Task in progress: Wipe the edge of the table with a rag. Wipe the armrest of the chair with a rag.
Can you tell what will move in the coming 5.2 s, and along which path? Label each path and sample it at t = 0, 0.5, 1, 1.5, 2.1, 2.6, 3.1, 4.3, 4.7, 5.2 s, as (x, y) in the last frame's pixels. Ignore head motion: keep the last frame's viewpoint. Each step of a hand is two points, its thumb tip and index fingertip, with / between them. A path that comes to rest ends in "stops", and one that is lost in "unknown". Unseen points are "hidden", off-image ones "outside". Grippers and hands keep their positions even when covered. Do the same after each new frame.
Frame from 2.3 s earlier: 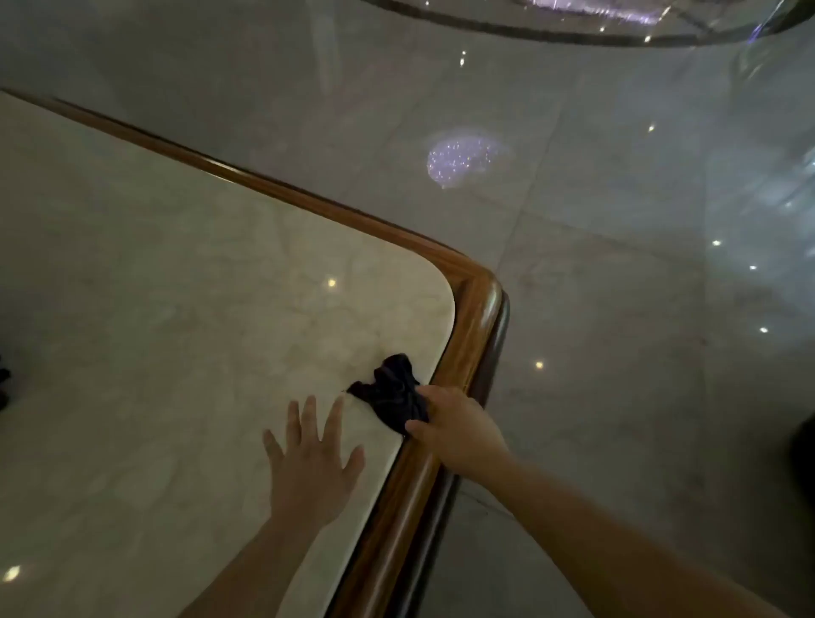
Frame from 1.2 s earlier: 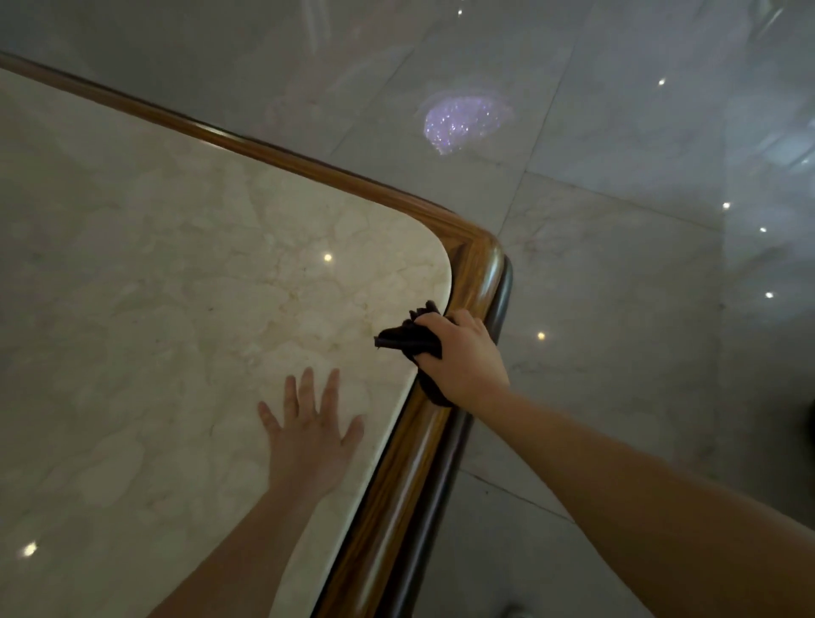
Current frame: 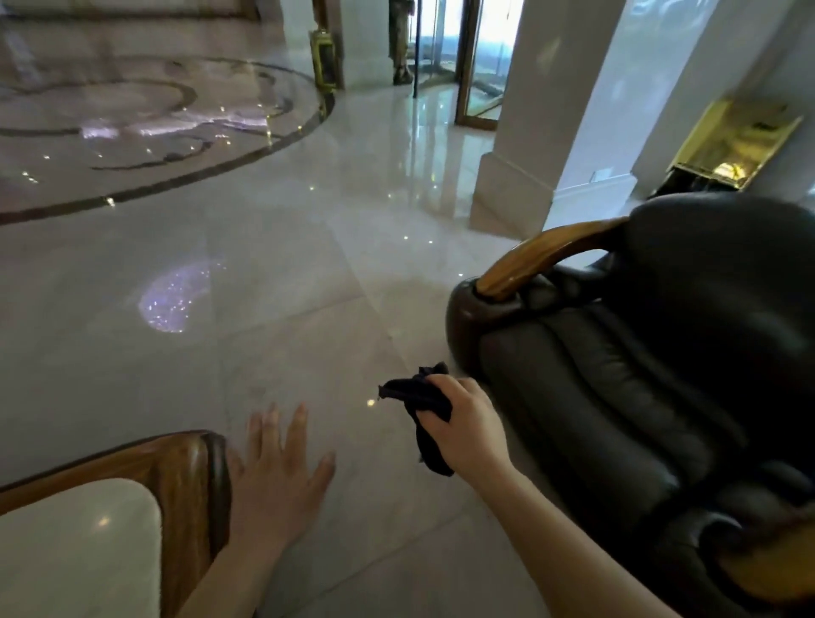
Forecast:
dark rag: (424, 403) (626, 410) (811, 463) outside outside outside outside outside outside outside
left hand: (330, 449)/(301, 411) (515, 408)/(487, 359) (677, 420)/(667, 367) (805, 474)/(797, 426) outside outside outside outside outside outside
right hand: (423, 405)/(428, 373) (618, 411)/(628, 383) (796, 467)/outside outside outside outside outside outside outside outside

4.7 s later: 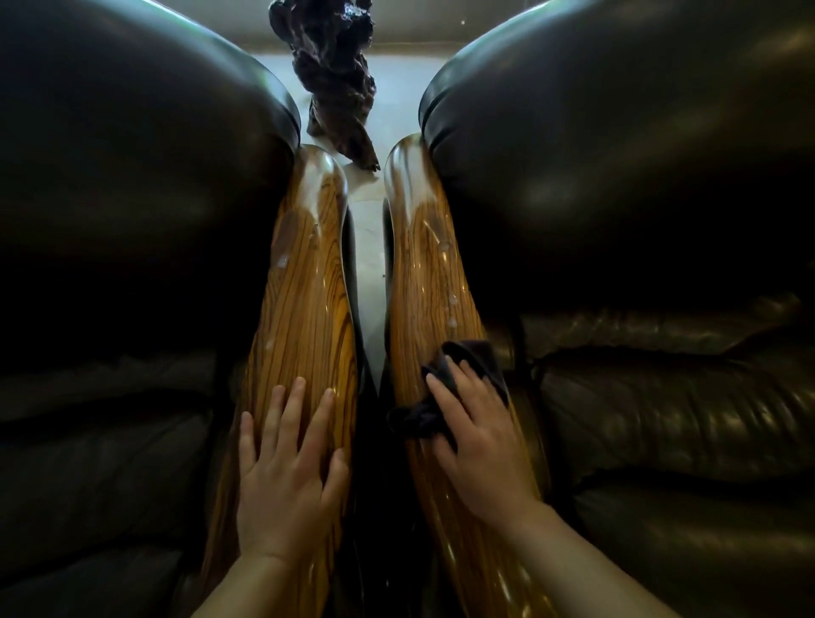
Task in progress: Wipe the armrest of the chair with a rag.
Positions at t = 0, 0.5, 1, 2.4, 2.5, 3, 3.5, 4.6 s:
dark rag: (448, 385) (446, 370) (443, 350) (427, 276) (428, 311) (444, 255) (414, 253) (416, 242)
left hand: (339, 453)/(327, 394) (339, 454)/(320, 395) (348, 414)/(341, 380) (345, 409)/(338, 359) stops
right hand: (434, 426)/(435, 371) (444, 398)/(446, 348) (434, 373)/(450, 327) (418, 296)/(423, 259) (420, 342)/(416, 297) (450, 257)/(467, 235) (408, 276)/(405, 242) (388, 270)/(392, 241)

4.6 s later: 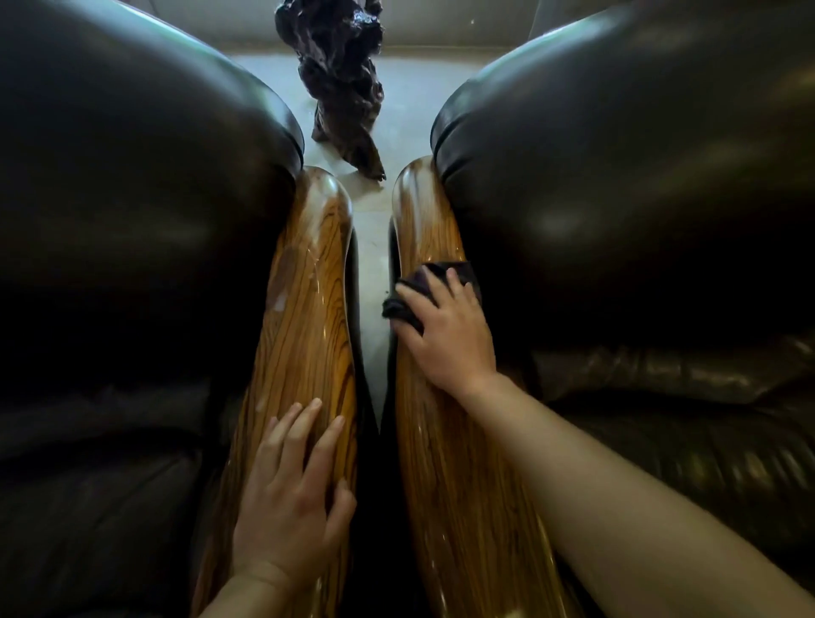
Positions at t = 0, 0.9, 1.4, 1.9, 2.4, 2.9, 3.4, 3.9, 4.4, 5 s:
dark rag: (427, 288) (435, 309) (414, 246) (420, 360) (507, 494) outside (471, 590) (458, 403) (436, 521) (278, 457)
left hand: (342, 484)/(339, 423) (340, 482)/(339, 419) (340, 482)/(341, 420) (338, 478)/(336, 419) (346, 484)/(333, 420) (351, 496)/(348, 445) (340, 552)/(351, 498) (322, 586)/(328, 515) (321, 591)/(327, 517) (234, 604)/(203, 530)
right hand: (395, 320)/(400, 285) (426, 342)/(430, 305) (395, 271)/(393, 252) (428, 383)/(422, 344) (509, 537)/(527, 484) outside outside/(440, 605) (444, 425)/(466, 378) (431, 594)/(407, 557) (288, 472)/(290, 421)

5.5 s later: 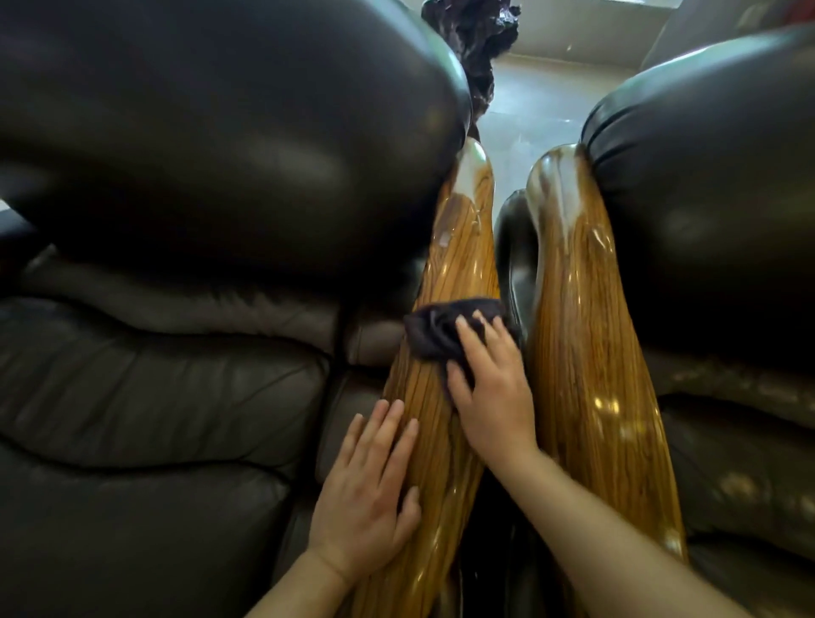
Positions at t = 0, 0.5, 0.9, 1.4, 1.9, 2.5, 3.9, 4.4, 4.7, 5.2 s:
dark rag: (452, 330) (445, 317) (442, 295) (480, 253) (472, 233) (451, 229) (447, 188) (446, 217) (447, 284) (438, 379)
left hand: (413, 490)/(411, 421) (412, 489)/(418, 424) (451, 403)/(448, 360) (455, 361)/(451, 323) (454, 362)/(451, 323) (452, 359)/(450, 323) (457, 359)/(450, 321) (456, 365)/(453, 334) (434, 370)/(432, 351) (410, 550)/(407, 497)
right hand: (452, 361)/(463, 317) (447, 351)/(441, 322) (447, 321)/(438, 296) (483, 260)/(487, 238) (478, 242)/(482, 216) (459, 244)/(460, 235) (443, 193)/(453, 168) (450, 227)/(454, 204) (449, 304)/(444, 280) (435, 410)/(425, 374)

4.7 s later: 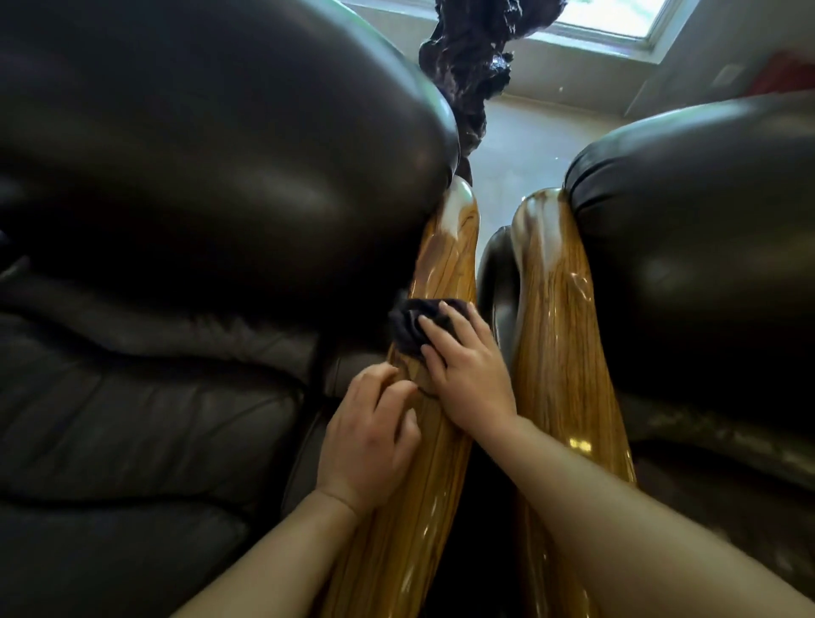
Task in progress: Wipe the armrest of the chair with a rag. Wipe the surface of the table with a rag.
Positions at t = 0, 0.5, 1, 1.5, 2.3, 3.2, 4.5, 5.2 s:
dark rag: (427, 324) (411, 423) (355, 536) outside hidden hidden hidden hidden
left hand: (407, 415)/(407, 393) (371, 612)/(372, 550) outside outside unknown
right hand: (427, 344)/(424, 319) (407, 456)/(399, 417) (358, 585)/(351, 531) outside unknown

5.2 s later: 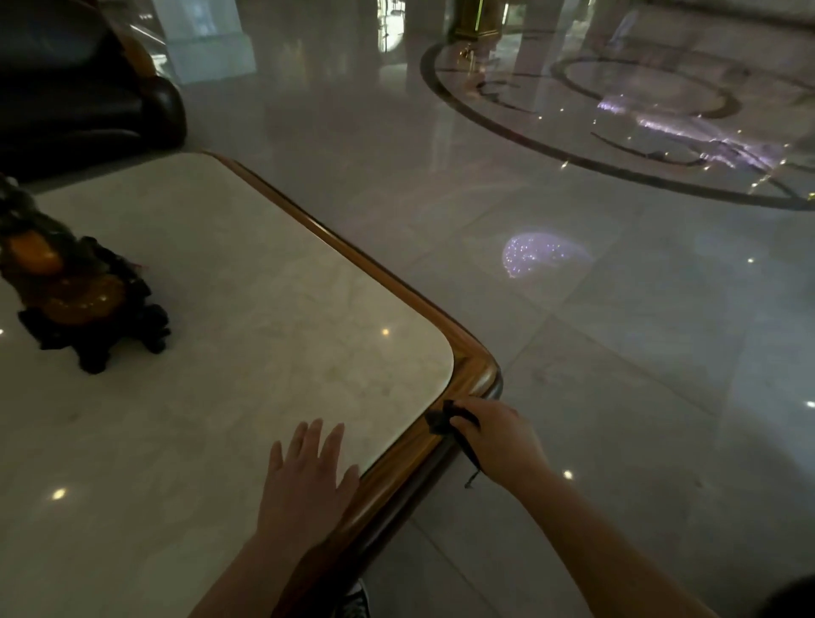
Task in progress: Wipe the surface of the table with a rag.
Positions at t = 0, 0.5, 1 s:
dark rag: (450, 422) (404, 377) (394, 379)
left hand: (355, 463)/(338, 431) (355, 411)/(342, 389) (368, 417)/(352, 408)
right hand: (455, 413)/(450, 408) (407, 369)/(405, 367) (398, 380)/(396, 373)

